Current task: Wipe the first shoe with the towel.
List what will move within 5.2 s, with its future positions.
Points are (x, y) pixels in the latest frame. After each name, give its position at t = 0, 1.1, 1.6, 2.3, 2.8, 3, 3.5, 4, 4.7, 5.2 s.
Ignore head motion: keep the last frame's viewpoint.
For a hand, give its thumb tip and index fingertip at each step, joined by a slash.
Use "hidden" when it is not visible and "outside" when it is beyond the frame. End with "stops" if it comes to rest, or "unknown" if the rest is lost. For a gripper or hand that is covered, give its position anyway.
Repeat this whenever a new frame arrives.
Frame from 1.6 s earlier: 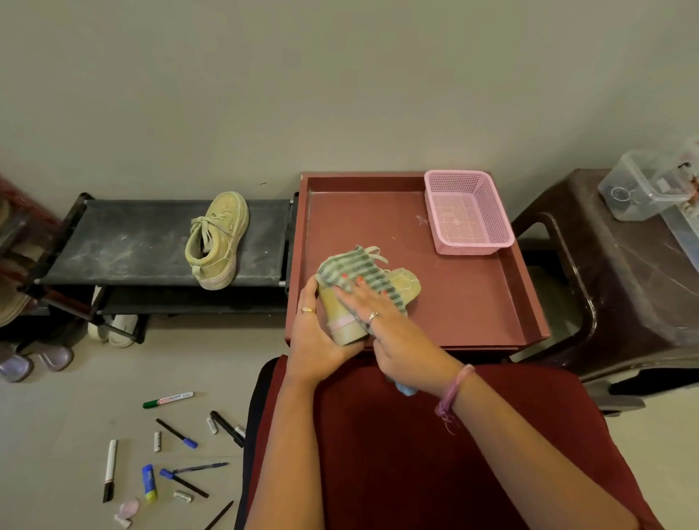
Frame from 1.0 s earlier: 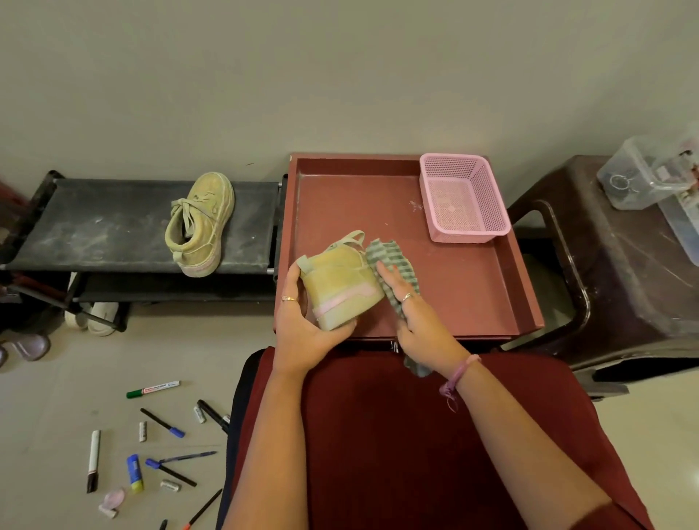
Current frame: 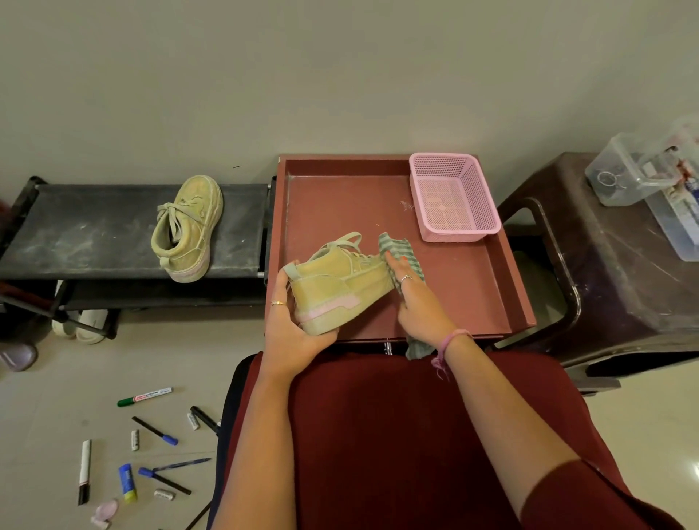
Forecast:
pale yellow sneaker: (341, 284) (338, 282) (341, 281) (344, 279) (352, 278) (355, 278) (353, 280) (354, 281) (357, 280) (359, 274)
green striped towel: (403, 263) (384, 254) (401, 259) (369, 274) (364, 290) (404, 263) (385, 280) (380, 274) (404, 269) (369, 290)
left hand: (342, 328)/(305, 267) (341, 332)/(308, 268) (340, 331)/(307, 268) (337, 327)/(304, 256) (341, 326)/(312, 266) (340, 327)/(317, 265) (338, 327)/(316, 266) (347, 326)/(324, 266) (345, 327)/(327, 265) (350, 314)/(323, 264)
right hand: (409, 305)/(387, 251) (386, 289)/(362, 238) (406, 297)/(383, 243) (385, 318)/(353, 267) (375, 342)/(340, 293) (410, 303)/(387, 255) (389, 328)/(369, 274) (372, 323)/(360, 261) (408, 309)/(387, 256) (372, 338)/(348, 289)

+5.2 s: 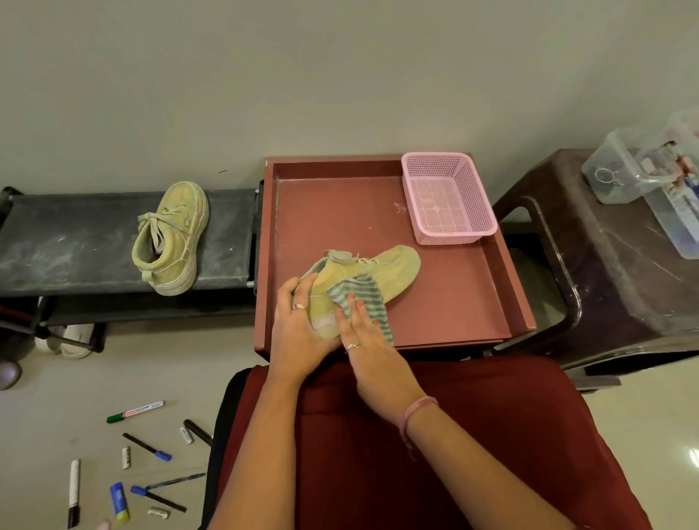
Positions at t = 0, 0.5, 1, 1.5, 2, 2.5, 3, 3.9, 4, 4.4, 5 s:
green striped towel: (363, 301) (411, 270) (418, 255) (348, 300) (357, 280) (369, 280) (367, 270) (398, 276) (408, 259) (425, 248) (416, 266)
left hand: (344, 325)/(314, 273) (343, 335)/(316, 273) (343, 336)/(317, 274) (344, 313)/(314, 270) (349, 316)/(318, 269) (355, 327)/(321, 272) (358, 329)/(326, 272) (351, 332)/(326, 272) (352, 330)/(325, 270) (351, 334)/(332, 273) (345, 337)/(331, 273)
right hand: (367, 351)/(341, 300) (402, 322)/(393, 258) (419, 295)/(404, 237) (354, 355)/(326, 295) (359, 327)/(332, 275) (373, 335)/(343, 282) (370, 318)/(345, 263) (394, 319)/(380, 263) (404, 300)/(391, 245) (419, 267)/(402, 223) (435, 291)/(395, 251)

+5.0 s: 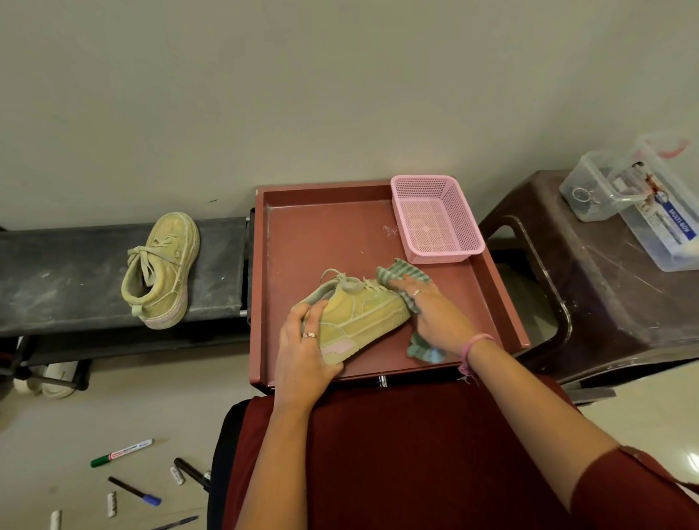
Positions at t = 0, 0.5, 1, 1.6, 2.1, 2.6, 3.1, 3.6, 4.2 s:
pale yellow sneaker: (358, 313) (359, 311) (367, 309) (373, 272) (383, 313) (351, 327) (347, 316) (339, 320) (340, 319)
green striped towel: (408, 288) (435, 308) (458, 327) (445, 350) (447, 378) (462, 318) (426, 303) (330, 334) (417, 300)
left hand: (342, 364)/(325, 301) (334, 364)/(315, 305) (340, 360)/(322, 289) (333, 288)/(278, 251) (394, 325)/(412, 319) (326, 338)/(362, 336) (318, 328)/(360, 320) (315, 335)/(360, 329) (311, 331)/(360, 331)
right hand: (429, 313)/(387, 275) (435, 309)/(420, 260) (431, 317)/(432, 272) (433, 306)/(452, 289) (420, 338)/(454, 313) (460, 303)/(466, 263) (422, 278)/(412, 256) (347, 341)/(333, 332) (414, 288)/(396, 270)

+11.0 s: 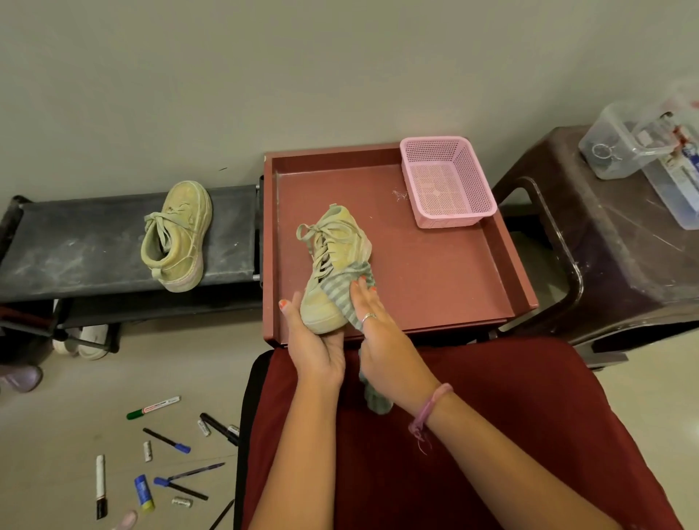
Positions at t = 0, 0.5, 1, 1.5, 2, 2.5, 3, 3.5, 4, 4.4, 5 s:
green striped towel: (348, 293) (361, 285) (373, 278) (364, 292) (369, 263) (371, 250) (395, 250) (380, 248) (378, 252) (361, 299) (368, 287)

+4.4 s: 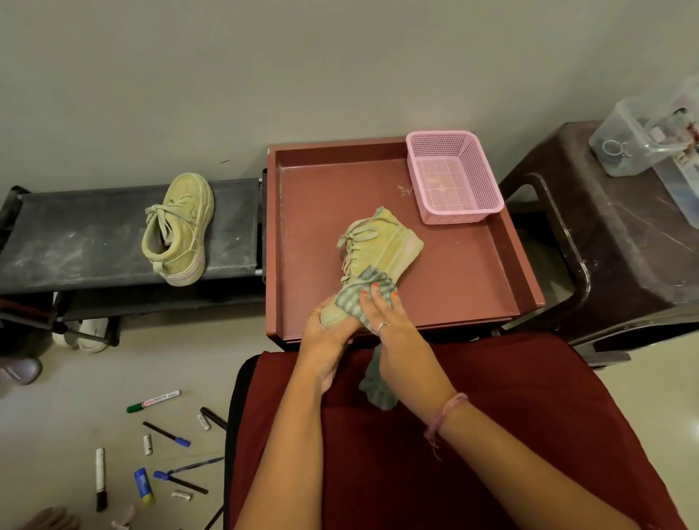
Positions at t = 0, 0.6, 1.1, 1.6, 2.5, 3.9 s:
green striped towel: (366, 296) (373, 284) (398, 271) (439, 286) (372, 235) (379, 234)
left hand: (370, 315)/(359, 298) (361, 301)/(360, 297) (364, 310)/(353, 301) (367, 313)/(341, 298) (375, 318)/(339, 291) (374, 312)/(347, 295)
right hand: (381, 337)/(364, 280) (397, 319)/(375, 269) (416, 300)/(395, 258) (443, 255)/(432, 240) (383, 265)/(362, 236) (402, 272)/(369, 229)

